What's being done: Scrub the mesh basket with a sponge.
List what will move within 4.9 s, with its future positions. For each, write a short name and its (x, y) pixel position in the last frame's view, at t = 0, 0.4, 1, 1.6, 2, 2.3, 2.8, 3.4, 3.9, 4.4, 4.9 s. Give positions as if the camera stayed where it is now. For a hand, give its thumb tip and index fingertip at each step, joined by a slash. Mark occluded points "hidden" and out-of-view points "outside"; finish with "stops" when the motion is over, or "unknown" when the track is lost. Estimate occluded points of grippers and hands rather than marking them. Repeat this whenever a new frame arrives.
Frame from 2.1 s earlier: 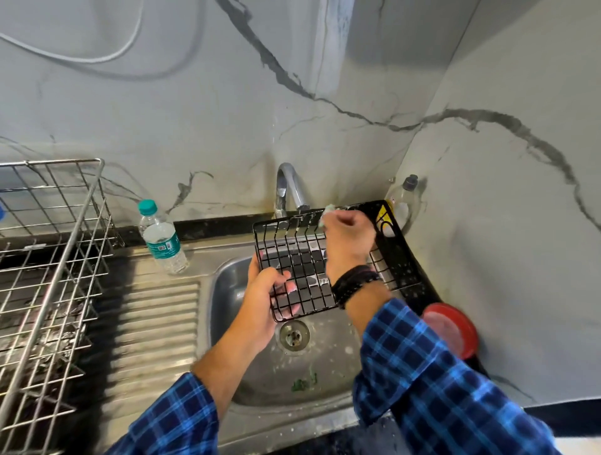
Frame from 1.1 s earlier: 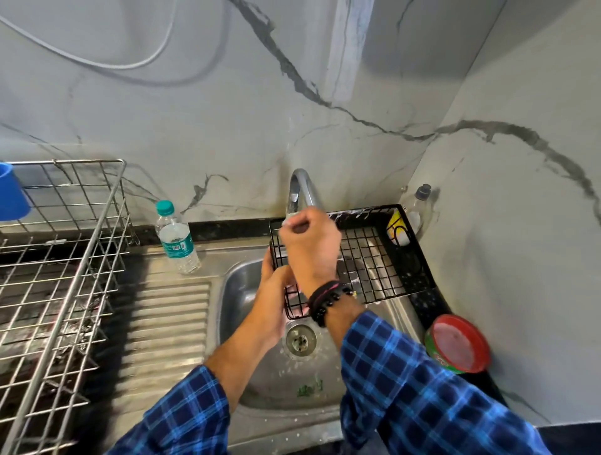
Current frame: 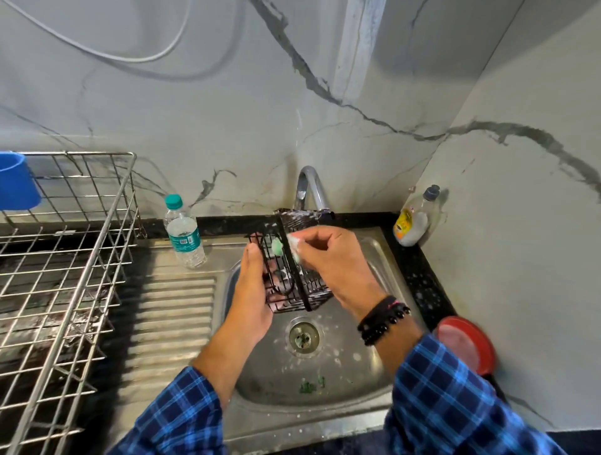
black wire mesh basket: (293, 263) (308, 280) (326, 288) (334, 303) (345, 320) (329, 313) (302, 307) (303, 293) (298, 281) (329, 310) (327, 305)
small green sponge: (284, 247) (320, 241) (308, 239) (355, 248) (359, 265) (362, 277) (366, 297) (351, 305) (355, 313) (336, 263) (361, 264)
left hand: (259, 245)/(285, 252) (267, 252)/(290, 261) (301, 262)/(309, 246) (321, 279)/(337, 253) (327, 301)/(332, 277) (289, 276)/(305, 303) (268, 275)/(279, 301) (255, 275)/(271, 297) (261, 265)/(278, 287) (305, 270)/(305, 301) (284, 271)/(292, 299)
right hand: (294, 244)/(289, 242) (323, 238)/(321, 234) (317, 250)/(313, 252) (366, 240)/(349, 242) (354, 279)/(352, 278) (368, 297)/(365, 295) (365, 309)/(364, 295) (354, 310)/(350, 305) (358, 315)/(353, 311) (334, 265)/(334, 260) (360, 266)/(350, 259)

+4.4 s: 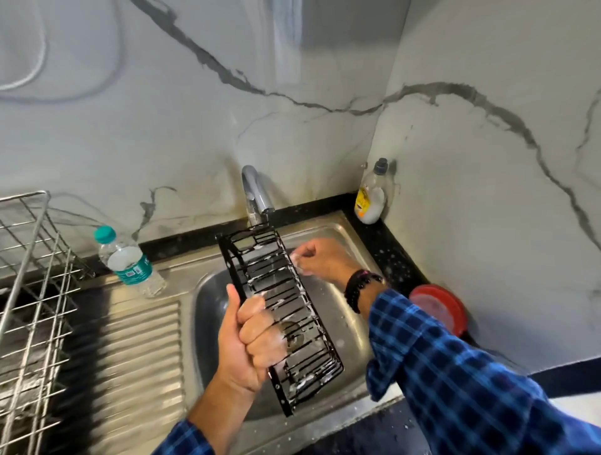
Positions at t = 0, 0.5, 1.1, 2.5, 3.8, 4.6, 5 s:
black wire mesh basket: (282, 317) (288, 307) (300, 318) (283, 308) (261, 292) (270, 304) (269, 302)
small green sponge: (295, 260) (317, 257) (320, 267) (283, 240) (289, 230) (315, 217) (305, 243)
left hand: (250, 281)/(253, 315) (234, 284)/(246, 312) (247, 279)/(260, 295) (240, 262)/(258, 272) (236, 272)/(240, 302) (205, 264)/(233, 284) (178, 275)/(211, 279)
right hand: (292, 262)/(292, 257) (318, 258)/(306, 253) (316, 259)/(309, 258) (279, 266)/(262, 241) (279, 237)/(274, 231) (312, 216)/(309, 210) (303, 248)/(300, 240)

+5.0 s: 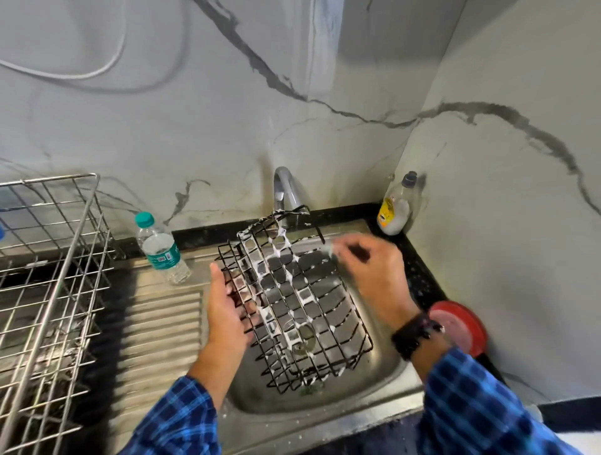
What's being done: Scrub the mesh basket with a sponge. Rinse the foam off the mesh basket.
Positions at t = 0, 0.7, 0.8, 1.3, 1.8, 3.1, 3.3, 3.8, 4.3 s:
black wire mesh basket: (294, 300) (287, 296) (284, 293) (311, 326) (306, 312) (299, 285) (284, 270) (298, 255) (304, 250)
small green sponge: (328, 248) (316, 279) (327, 286) (315, 216) (455, 335) stops
left hand: (212, 264)/(239, 271) (220, 282)/(230, 292) (212, 280)/(225, 287) (241, 281)/(253, 290) (239, 295)/(252, 297) (233, 276)/(254, 277) (225, 257)/(243, 255) (271, 233)/(283, 247) (271, 226)/(286, 234)
right hand: (335, 250)/(332, 242) (325, 281)/(319, 271) (341, 293)/(334, 284) (325, 215)/(322, 207) (372, 305)/(365, 308) (335, 253)/(327, 256) (294, 227)/(300, 248) (285, 237)/(294, 212) (290, 257)/(291, 230)

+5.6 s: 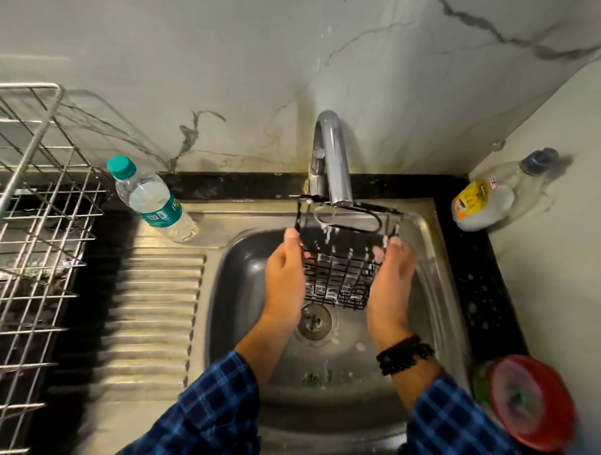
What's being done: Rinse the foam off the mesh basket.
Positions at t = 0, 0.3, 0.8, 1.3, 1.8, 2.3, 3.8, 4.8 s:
black wire mesh basket: (343, 255) (356, 248) (364, 252) (342, 262) (325, 255) (303, 244) (297, 255) (302, 257)
left hand: (290, 230)/(319, 245) (324, 233)/(341, 245) (329, 262)/(338, 259) (308, 256)/(318, 276) (290, 242)/(310, 253) (287, 234)/(307, 242) (224, 239)/(218, 218) (328, 198)/(321, 216)
right hand: (394, 241)/(387, 239) (333, 226)/(346, 201) (295, 235)/(295, 232) (325, 212)/(328, 233) (317, 229)/(331, 203) (337, 229)/(346, 197) (335, 213)/(320, 218) (383, 208)/(369, 207)

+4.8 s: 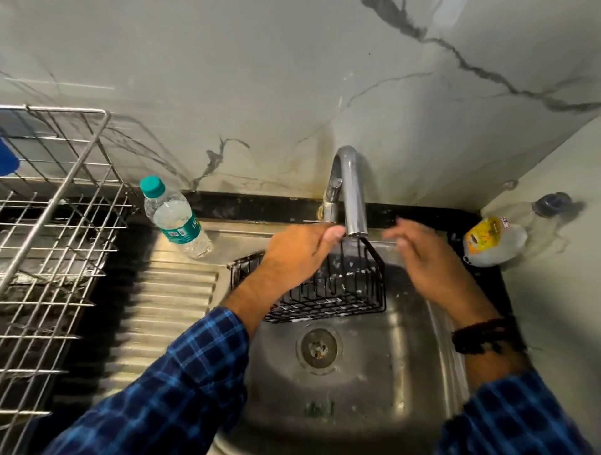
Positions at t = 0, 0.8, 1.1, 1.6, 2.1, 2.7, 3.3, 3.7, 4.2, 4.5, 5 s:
black wire mesh basket: (315, 283) (332, 285) (329, 278) (334, 288) (325, 290) (308, 280) (307, 287) (347, 272) (319, 282) (316, 290) (328, 283)
left hand: (344, 228)/(335, 244) (338, 234)/(321, 251) (302, 207)/(297, 239) (325, 229)/(304, 260) (275, 231)/(285, 264) (248, 244)/(259, 266) (238, 248)/(258, 261) (276, 266)/(299, 274) (254, 282)/(258, 305) (241, 261)/(256, 267) (280, 239)/(288, 253)
right hand: (396, 240)/(383, 238) (353, 233)/(365, 258) (364, 232)/(371, 260) (373, 229)/(360, 250) (326, 241)/(318, 247) (346, 244)/(345, 231) (369, 250)/(364, 245) (301, 251)/(332, 224) (359, 252)/(399, 232) (346, 262)/(386, 247) (363, 250)/(384, 232)

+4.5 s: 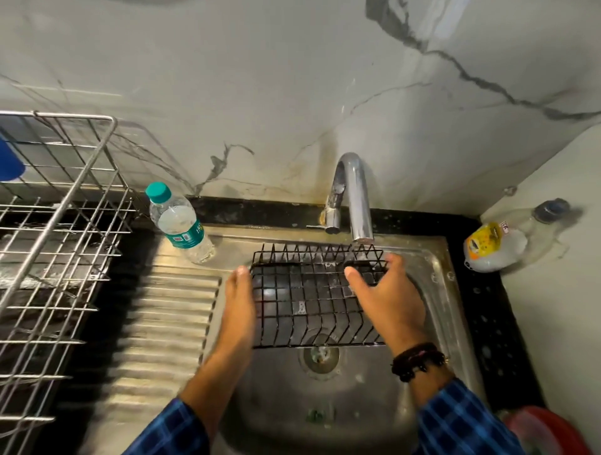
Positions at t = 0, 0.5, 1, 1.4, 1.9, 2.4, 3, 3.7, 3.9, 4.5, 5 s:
black wire mesh basket: (319, 296) (331, 288) (330, 296) (335, 302) (338, 288) (336, 289) (322, 287) (322, 279) (316, 280) (319, 276) (326, 285)
left hand: (245, 266)/(260, 272) (284, 244)/(292, 259) (288, 264)/(280, 276) (295, 277)/(282, 288) (285, 268)/(274, 273) (282, 266)/(275, 276) (270, 264)/(259, 275) (274, 261)/(267, 264) (270, 261)/(270, 262) (267, 247)/(276, 254) (281, 243)/(295, 266)
right hand: (349, 267)/(388, 252) (365, 255)/(386, 237) (328, 269)/(325, 258) (335, 271)/(330, 263) (321, 280)/(323, 247) (325, 273)/(334, 234) (373, 268)/(399, 246) (340, 263)/(339, 249) (324, 271)/(315, 258) (302, 267)/(304, 244) (320, 274)/(324, 267)

